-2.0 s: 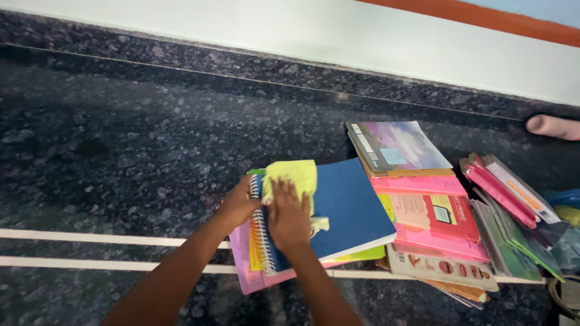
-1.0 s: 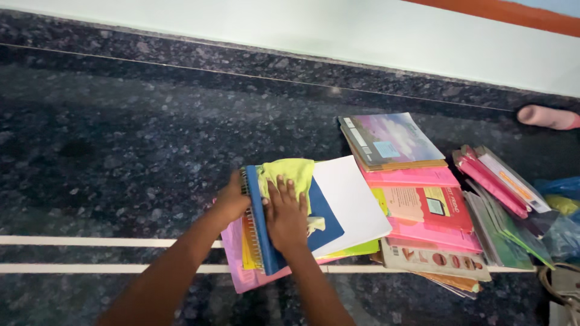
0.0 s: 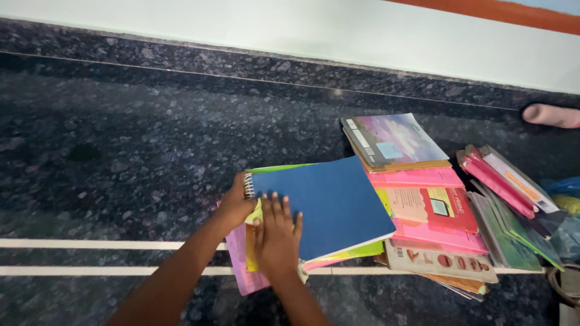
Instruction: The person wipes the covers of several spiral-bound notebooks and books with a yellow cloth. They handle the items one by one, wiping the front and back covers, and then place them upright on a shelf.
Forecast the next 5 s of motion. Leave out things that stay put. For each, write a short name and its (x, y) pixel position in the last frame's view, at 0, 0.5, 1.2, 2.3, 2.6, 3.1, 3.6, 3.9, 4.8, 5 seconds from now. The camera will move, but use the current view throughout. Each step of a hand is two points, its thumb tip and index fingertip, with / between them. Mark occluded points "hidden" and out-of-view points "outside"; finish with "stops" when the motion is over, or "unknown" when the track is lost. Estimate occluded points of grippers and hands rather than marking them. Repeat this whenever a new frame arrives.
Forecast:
yellow cloth: (265, 222) (335, 180) (427, 240) outside outside hidden hidden hidden hidden hidden
blue spiral notebook: (321, 210) (316, 212) (319, 212) (401, 152) (410, 53) outside outside outside outside outside
left hand: (256, 198)/(249, 173) (257, 199)/(249, 172) (271, 204)/(269, 185) (350, 177)/(336, 120) (329, 113)/outside outside outside outside outside outside
right hand: (259, 222)/(265, 195) (334, 186)/(341, 167) (440, 221)/(442, 213) (423, 200)/(433, 165) (432, 144)/(453, 101) (325, 37)/outside (318, 17)/outside outside outside outside

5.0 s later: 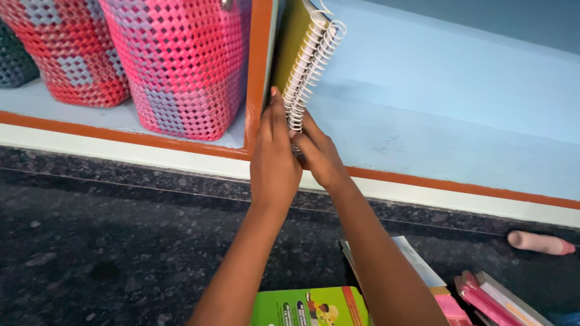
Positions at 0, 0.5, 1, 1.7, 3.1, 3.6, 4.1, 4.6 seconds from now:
blue spiral notebook: (313, 80) (314, 81) (309, 85) (266, 54) (294, 80) (282, 62) (276, 66) (279, 78)
olive-green spiral notebook: (297, 63) (299, 71) (303, 67) (260, 51) (272, 86) stops
left hand: (287, 135)/(273, 88) (286, 134)/(275, 93) (360, 132)/(378, 109) (263, 72)/(285, 2) (309, 168)/(299, 140) (289, 149)/(286, 119) (256, 140)/(263, 99) (293, 148)/(296, 117)
right hand: (294, 132)/(295, 103) (291, 132)/(297, 97) (278, 144)/(295, 106) (268, 147)/(274, 136) (319, 202)/(347, 148) (334, 193)/(349, 150) (340, 197)/(351, 153) (342, 201)/(354, 154)

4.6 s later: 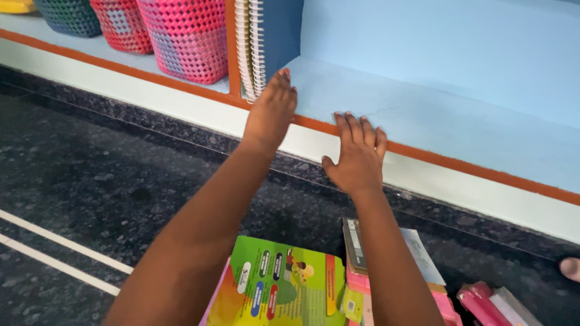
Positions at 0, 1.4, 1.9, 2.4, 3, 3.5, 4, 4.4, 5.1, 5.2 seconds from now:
yellow cloth: hidden (366, 317) (309, 285) (296, 264) (319, 254) (300, 306) (295, 298) (251, 274) (372, 285) (378, 287)
green and yellow school book with photo: (283, 286) (283, 286) (283, 286) (283, 286) (283, 286) (283, 286) (283, 286) (283, 286) (302, 287) (302, 285)
left hand: (287, 107)/(291, 78) (284, 293)/(255, 237) (280, 287)/(252, 237) (274, 285)/(250, 239) (280, 286)/(248, 239) (276, 288)/(247, 242) (251, 287)/(237, 252) (249, 289)/(240, 254) outside/(312, 283) outside/(313, 280)
right hand: (325, 160)/(338, 115) (359, 286)/(376, 273) (284, 285)/(286, 262) (277, 266)/(277, 246) (304, 250)/(308, 235) (286, 315)/(287, 287) (294, 288)/(307, 263) (254, 271)/(251, 250) (380, 259)/(386, 244) (387, 265)/(396, 249)

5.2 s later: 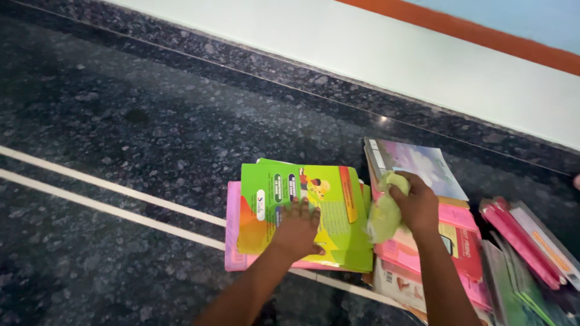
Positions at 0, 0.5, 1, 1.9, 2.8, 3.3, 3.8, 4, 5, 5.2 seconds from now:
yellow cloth: (385, 210) (404, 211) (353, 189) (322, 178) (354, 258) (434, 255) stops
green and yellow school book with photo: (303, 214) (295, 198) (308, 189) (303, 217) (309, 216) (318, 169) (372, 150) (403, 90) outside outside
left hand: (321, 254)/(316, 208) (294, 232)/(310, 215) (272, 172)/(276, 167) (268, 208)/(273, 196) (271, 207)/(272, 198) (317, 173)/(316, 174) outside outside outside outside
right hand: (392, 190)/(401, 175) (420, 190)/(420, 183) (360, 171)/(367, 158) (300, 185)/(305, 166) (364, 255)/(352, 255) (321, 224)/(339, 186) (403, 145)/(408, 121) (434, 118)/(438, 89) outside outside

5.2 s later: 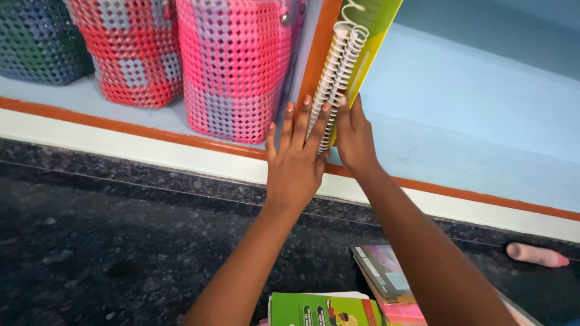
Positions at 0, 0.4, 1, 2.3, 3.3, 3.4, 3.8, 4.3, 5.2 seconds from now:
yellow cloth: outside outside outside outside outside outside outside outside (355, 325)
green and yellow school book with photo: (367, 59) (348, 70) (350, 73) (348, 91) (338, 136) (338, 136) (338, 136) hidden hidden
left hand: (323, 151)/(324, 105) (322, 154)/(315, 118) (322, 170)/(327, 133) (337, 183)/(347, 153) (331, 259)/(337, 229) (327, 286)/(327, 247) outside/(317, 284) outside/(316, 283) outside/(289, 275)
right hand: (341, 99)/(340, 85) (328, 135)/(332, 107) (328, 163)/(336, 112) (338, 128)/(348, 83) (356, 226)/(359, 194) (352, 258)/(353, 227) outside/(341, 307) outside outside/(354, 310)

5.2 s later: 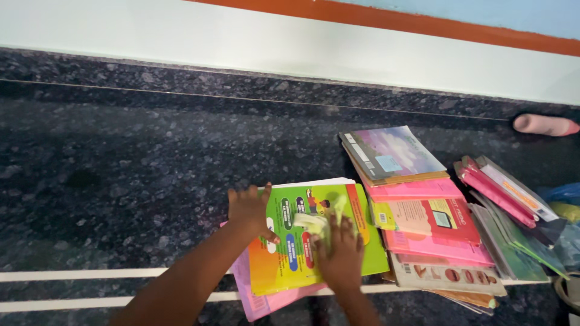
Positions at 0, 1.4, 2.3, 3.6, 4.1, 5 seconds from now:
yellow cloth: (324, 222) (314, 245) (359, 232) (473, 288) (504, 264) (385, 270)
green and yellow school book: (314, 237) (314, 237) (314, 237) (328, 244) (345, 223) (331, 228)
left hand: (275, 247)/(267, 183) (273, 235)/(265, 197) (276, 243)/(259, 204) (328, 278)/(327, 237) (330, 222)/(326, 211) (285, 244)/(245, 218)
right hand: (316, 238)/(334, 212) (295, 241)/(294, 224) (319, 210)/(312, 189) (385, 235)/(380, 221) (434, 222)/(428, 211) (318, 241)/(313, 221)

